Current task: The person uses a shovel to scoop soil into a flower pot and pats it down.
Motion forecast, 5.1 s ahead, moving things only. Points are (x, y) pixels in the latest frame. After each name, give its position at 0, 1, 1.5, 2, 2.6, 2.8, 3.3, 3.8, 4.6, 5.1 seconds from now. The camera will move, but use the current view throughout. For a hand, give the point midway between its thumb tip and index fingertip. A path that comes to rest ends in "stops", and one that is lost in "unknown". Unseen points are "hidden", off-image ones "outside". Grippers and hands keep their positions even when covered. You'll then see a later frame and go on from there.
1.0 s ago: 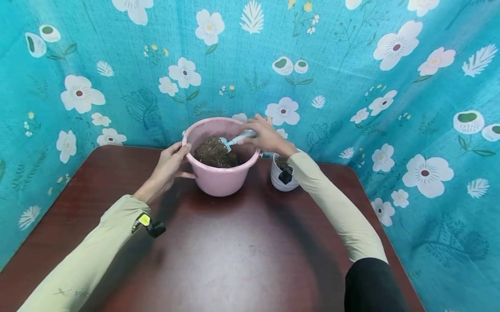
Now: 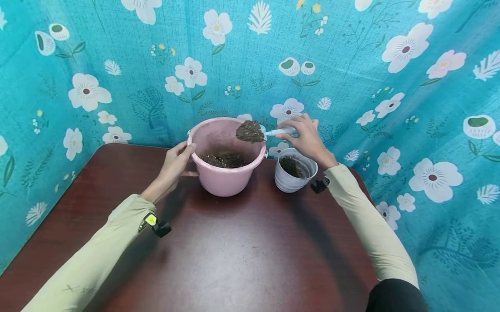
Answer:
small light blue shovel: (266, 133) (311, 147) (321, 150) (324, 142) (300, 126) (287, 129) (254, 133) (229, 152) (225, 160) (229, 162)
right hand: (282, 133) (327, 146) (337, 147) (341, 140) (320, 127) (306, 127) (267, 126) (236, 141) (231, 155) (233, 162)

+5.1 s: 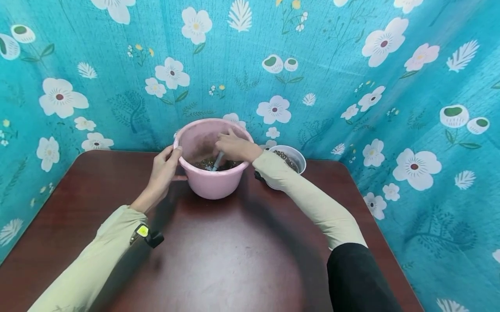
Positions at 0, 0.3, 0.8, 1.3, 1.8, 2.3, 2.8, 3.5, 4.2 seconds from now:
small light blue shovel: (216, 163) (216, 163) (216, 155) (227, 146) (239, 139) (261, 135) (290, 136) (308, 146) (310, 139)
right hand: (220, 163) (220, 162) (228, 149) (240, 141) (252, 139) (277, 136) (305, 138) (323, 145) (331, 136)

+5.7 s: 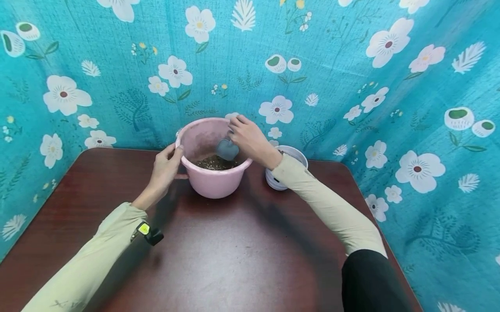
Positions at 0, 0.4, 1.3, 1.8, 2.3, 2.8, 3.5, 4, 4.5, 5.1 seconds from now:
small light blue shovel: (230, 146) (225, 163) (217, 163) (215, 154) (224, 142) (254, 131) (290, 137) (308, 148) (311, 146) (307, 165)
right hand: (238, 133) (233, 151) (226, 158) (227, 149) (239, 138) (271, 130) (310, 138) (327, 149) (330, 142) (322, 163)

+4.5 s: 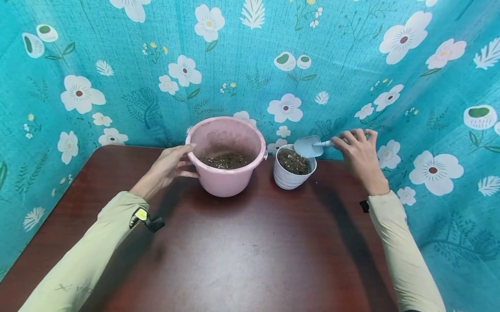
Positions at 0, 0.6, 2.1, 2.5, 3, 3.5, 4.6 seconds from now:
small light blue shovel: (320, 145) (316, 164) (310, 163) (313, 161) (315, 161) (315, 161) hidden
right hand: (341, 142) (331, 163) (324, 162) (326, 160) (328, 159) (333, 161) unknown

